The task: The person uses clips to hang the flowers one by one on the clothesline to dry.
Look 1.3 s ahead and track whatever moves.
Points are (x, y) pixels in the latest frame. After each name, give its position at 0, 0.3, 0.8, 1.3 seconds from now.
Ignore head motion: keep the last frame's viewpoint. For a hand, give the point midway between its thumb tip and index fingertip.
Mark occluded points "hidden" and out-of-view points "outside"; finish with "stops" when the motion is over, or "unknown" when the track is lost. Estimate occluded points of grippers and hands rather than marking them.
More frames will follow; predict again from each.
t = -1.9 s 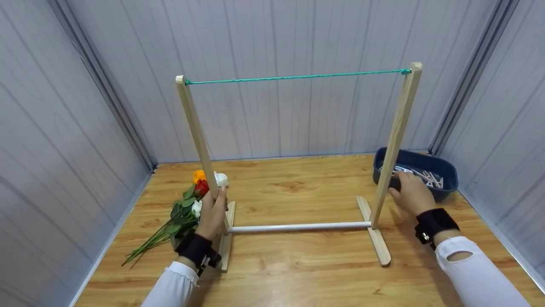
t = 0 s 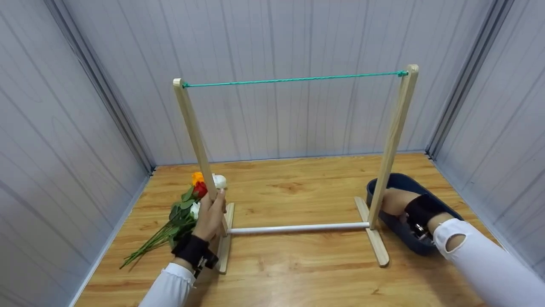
dark blue clip basket: hidden (412, 220) (414, 230) (416, 232)

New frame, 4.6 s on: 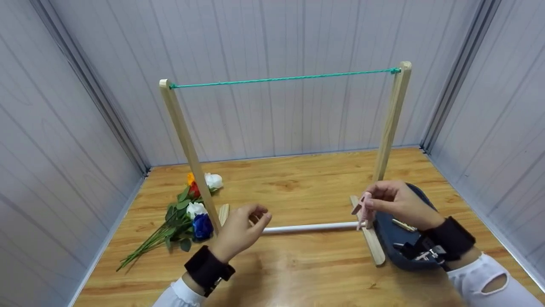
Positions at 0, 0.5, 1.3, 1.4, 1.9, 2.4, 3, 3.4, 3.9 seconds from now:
pink clothespin: hidden (332, 222) (315, 214) (313, 213) (301, 208) (303, 214) (307, 220) (311, 217) (318, 220)

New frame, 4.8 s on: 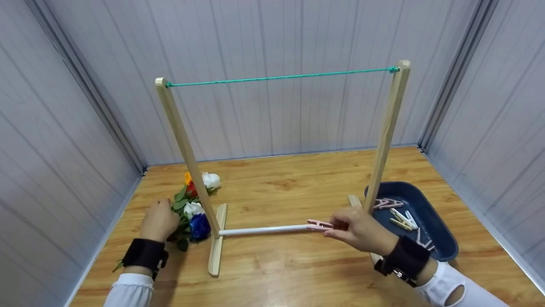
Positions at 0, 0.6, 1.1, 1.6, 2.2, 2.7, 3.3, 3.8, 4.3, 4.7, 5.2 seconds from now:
blue rose: (198, 227) (198, 227) (199, 225) (201, 220) (205, 214) (205, 213) (211, 207) (205, 186) (212, 188) (214, 193) (218, 204)

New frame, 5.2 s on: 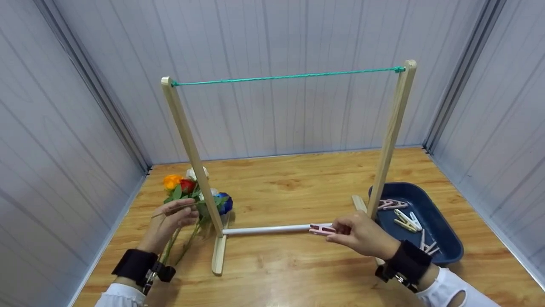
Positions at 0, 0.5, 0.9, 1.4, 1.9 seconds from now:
pink clothespin: (323, 230) (323, 229) (324, 225) (325, 224) (321, 211)
blue rose: (221, 203) (208, 207) (197, 206) (186, 218) (191, 231)
left hand: (190, 202) (174, 186) (167, 180) (165, 179) (178, 175)
right hand: (326, 236) (326, 236) (327, 232) (329, 231) (325, 218)

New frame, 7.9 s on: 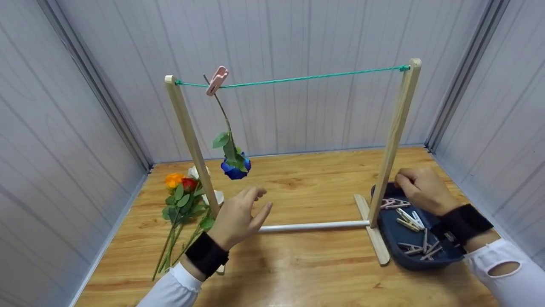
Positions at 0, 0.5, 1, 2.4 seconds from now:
left hand: (266, 198) (275, 212) (279, 220) (285, 204)
right hand: (393, 181) (396, 213) (393, 210) (371, 206)

